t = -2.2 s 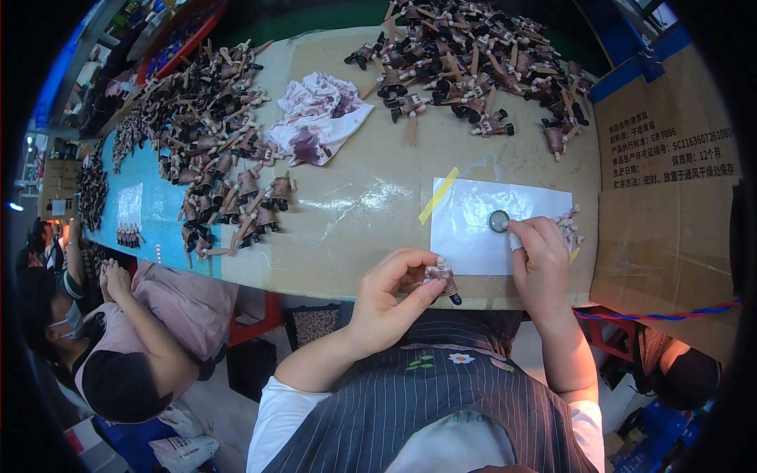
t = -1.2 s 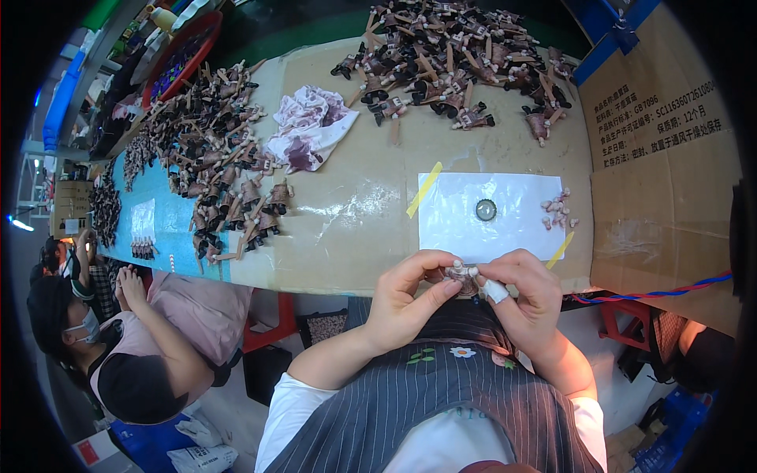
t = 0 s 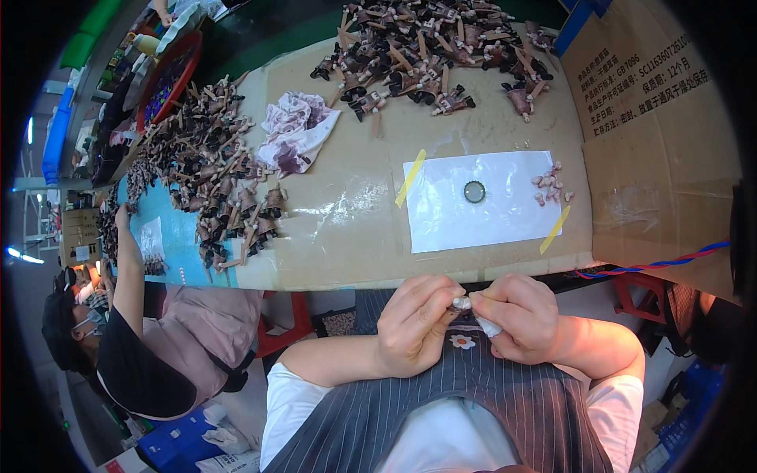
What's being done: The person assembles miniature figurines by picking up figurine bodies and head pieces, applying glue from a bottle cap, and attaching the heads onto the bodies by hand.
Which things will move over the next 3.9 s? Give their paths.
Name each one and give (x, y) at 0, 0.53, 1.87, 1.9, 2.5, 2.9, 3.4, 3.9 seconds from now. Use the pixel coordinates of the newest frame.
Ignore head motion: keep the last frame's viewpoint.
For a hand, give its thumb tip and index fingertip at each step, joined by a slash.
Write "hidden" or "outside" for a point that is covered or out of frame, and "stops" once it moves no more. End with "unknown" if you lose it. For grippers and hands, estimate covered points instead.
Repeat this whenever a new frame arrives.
brown figurine body with black boots: (457, 304) (466, 301) (458, 273) (446, 265) (288, 185) stops
brown figurine body with black boots: (451, 104) (451, 104) (451, 104) (451, 104) (457, 104) (438, 70) (369, 249) (395, 256)
tiny figurine head piece: hidden hidden hidden hidden hidden (527, 213) (483, 195) (481, 193)
left hand: (459, 306)/(456, 286) (464, 304)/(464, 287) (438, 274)/(438, 249) (429, 269)/(428, 241) (440, 125)/(446, 99) (429, 82)/(431, 60) (345, 211)/(375, 224) (399, 262)/(400, 234)
right hand: (484, 316)/(473, 298) (492, 314)/(481, 298) (504, 279)/(500, 259) (511, 269)/(509, 251) (546, 213)/(539, 197) (532, 225)/(532, 213) (510, 212)/(494, 195) (504, 210)/(491, 195)

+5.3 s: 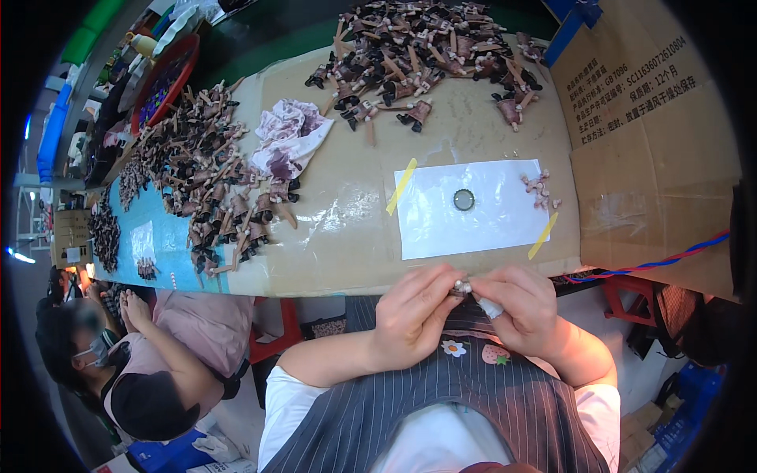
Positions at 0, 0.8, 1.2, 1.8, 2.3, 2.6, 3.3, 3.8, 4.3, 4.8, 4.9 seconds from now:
brown figurine body with black boots: (457, 290) (474, 319) (470, 324) (464, 317) (468, 319) (469, 317) hidden hidden hidden hidden hidden
brown figurine body with black boots: (418, 115) (418, 115) (418, 115) (418, 115) (418, 115) (418, 115) (418, 115) (420, 110) (420, 201) (422, 258) (420, 258)
tiny figurine head piece: (466, 287) (481, 316) (475, 320) (470, 313) (472, 315) (472, 312) hidden hidden hidden hidden hidden
tiny figurine head piece: hidden hidden hidden hidden hidden hidden hidden (545, 216) (502, 222) (471, 200) (471, 201)
left hand: (453, 294)/(456, 272) (466, 319)/(473, 298) (462, 321)/(468, 302) (457, 314)/(464, 294) (461, 314)/(466, 295) (462, 310)/(466, 295) (272, 186)/(257, 159) (421, 116)/(406, 110) (423, 205)/(410, 182) (414, 263)/(419, 240) (413, 262)/(418, 239)
right hand: (490, 302)/(476, 280) (496, 323)/(488, 307) (489, 327)/(485, 314) (486, 320)/(478, 308) (487, 324)/(482, 310) (490, 336)/(480, 308) (560, 218)/(561, 195) (549, 227)/(550, 216) (513, 231)/(509, 222) (493, 216)/(482, 202) (492, 218)/(481, 204)

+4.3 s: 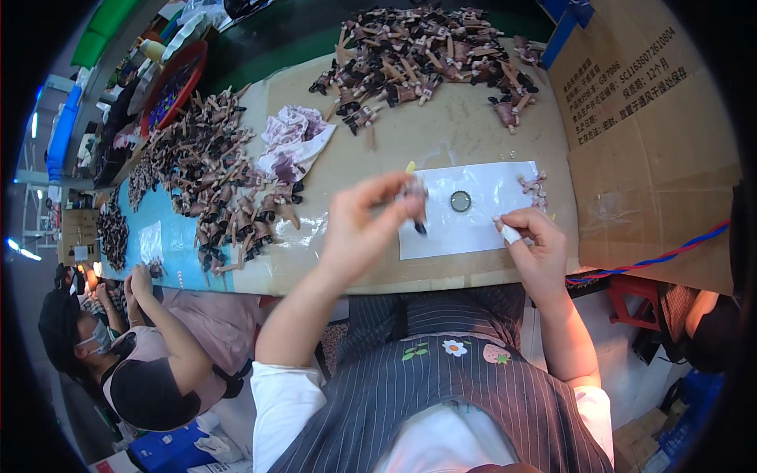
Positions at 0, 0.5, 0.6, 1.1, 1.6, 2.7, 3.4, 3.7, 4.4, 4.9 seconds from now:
brown figurine body with black boots: (414, 201) (412, 256) (410, 256) (437, 258) (449, 265) (454, 307) (459, 310) (453, 306) (446, 272) (392, 257)
tiny figurine head piece: (497, 221) (466, 200) (466, 201) (461, 239) (462, 260) (463, 306) (466, 307) (461, 303) (432, 251) (387, 230)
left hand: (417, 204)/(405, 183) (409, 261)/(414, 239) (409, 260)/(413, 239) (430, 262)/(435, 239) (441, 271)/(446, 251) (447, 312)/(454, 290) (449, 314)/(458, 291) (444, 310)/(451, 288) (434, 270)/(444, 246) (377, 250)/(393, 227)
right hand: (508, 230)/(504, 221) (488, 216)/(477, 202) (488, 218)/(476, 204) (476, 250)/(468, 238) (478, 271)/(470, 257) (488, 339)/(470, 299) (488, 338)/(472, 303) (485, 335)/(468, 300) (527, 242)/(520, 216) (549, 212)/(549, 201)

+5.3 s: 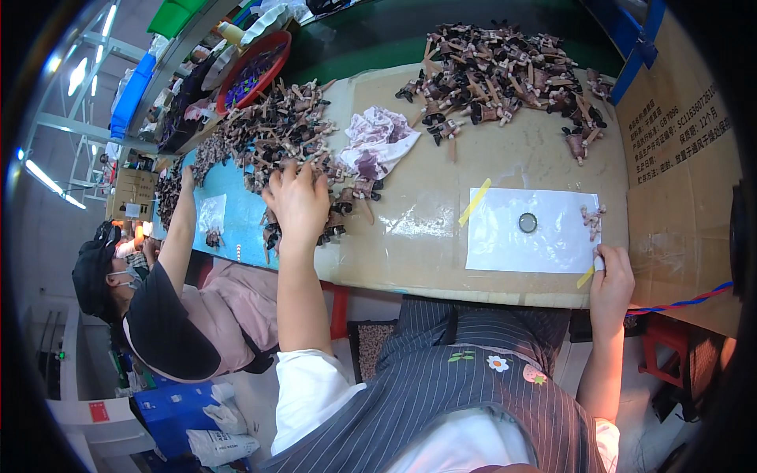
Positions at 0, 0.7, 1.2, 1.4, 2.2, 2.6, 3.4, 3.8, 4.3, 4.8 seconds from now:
brown figurine body with black boots: (445, 130) (452, 145) (472, 224) (463, 212) (411, 94) hidden hidden hidden hidden hidden
tiny figurine head piece: hidden (591, 252) (579, 254) (578, 252) (580, 261) stops
left hand: (322, 175)/(310, 160) (453, 142)/(451, 142) (468, 231)/(464, 203) (460, 220)/(455, 198) (407, 90)/(398, 74) (420, 107)/(410, 88) (437, 140)/(442, 115) (438, 105)/(428, 86) (446, 108)/(442, 86) (453, 124)/(449, 94)
right hand: (606, 270)/(603, 249) (598, 264)/(598, 253) (582, 266)/(582, 257) (582, 265)/(582, 256) (582, 274)/(586, 263) (578, 276)/(581, 266) stops

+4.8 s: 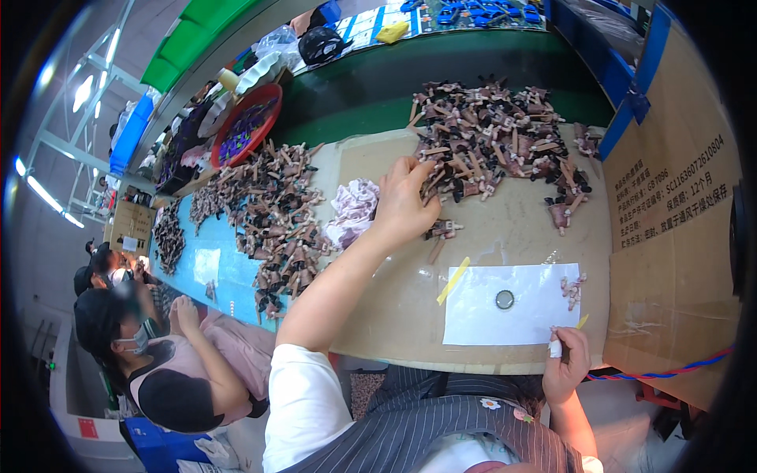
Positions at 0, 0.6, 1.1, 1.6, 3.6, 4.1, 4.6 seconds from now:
left hand: (433, 196)/(429, 164) (476, 207)/(480, 179) (495, 187)/(498, 155) (535, 220)/(559, 210) (519, 190)/(525, 178) (460, 210)/(454, 175) (503, 148)/(486, 141)

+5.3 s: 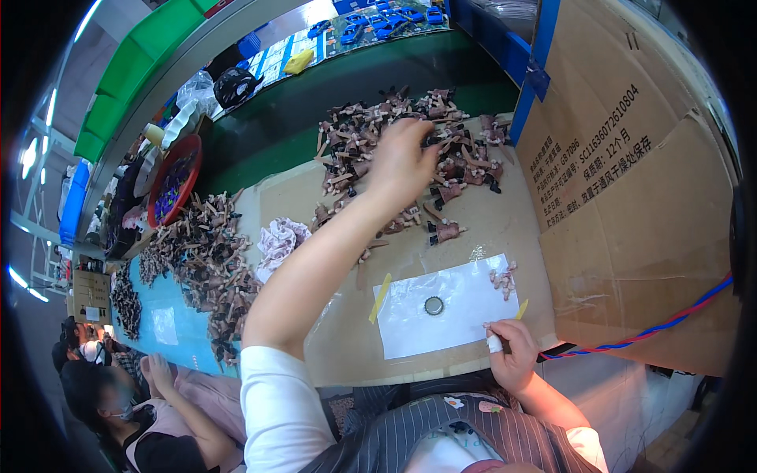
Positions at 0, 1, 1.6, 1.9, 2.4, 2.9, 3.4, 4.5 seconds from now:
brown figurine body with black boots: hidden (403, 221) (363, 325) (357, 327) (356, 322) (344, 322) (381, 354) (395, 352)
tiny figurine head piece: (486, 325) (494, 322) (512, 309) (510, 306) (510, 305) (495, 318) (459, 304) (452, 301)
left hand: (435, 148)/(430, 125) (399, 226)/(403, 203) (366, 332)/(353, 323) (361, 332)/(346, 334) (361, 323)/(343, 325) (354, 330)/(340, 320) (372, 358)/(378, 337) (388, 358)/(388, 335)
right hand: (490, 335)/(494, 326) (498, 330)/(499, 322) (516, 322)/(515, 309) (516, 319)/(516, 305) (514, 318)/(514, 305) (504, 329)/(500, 319) (482, 319)/(466, 307) (470, 315)/(457, 304)

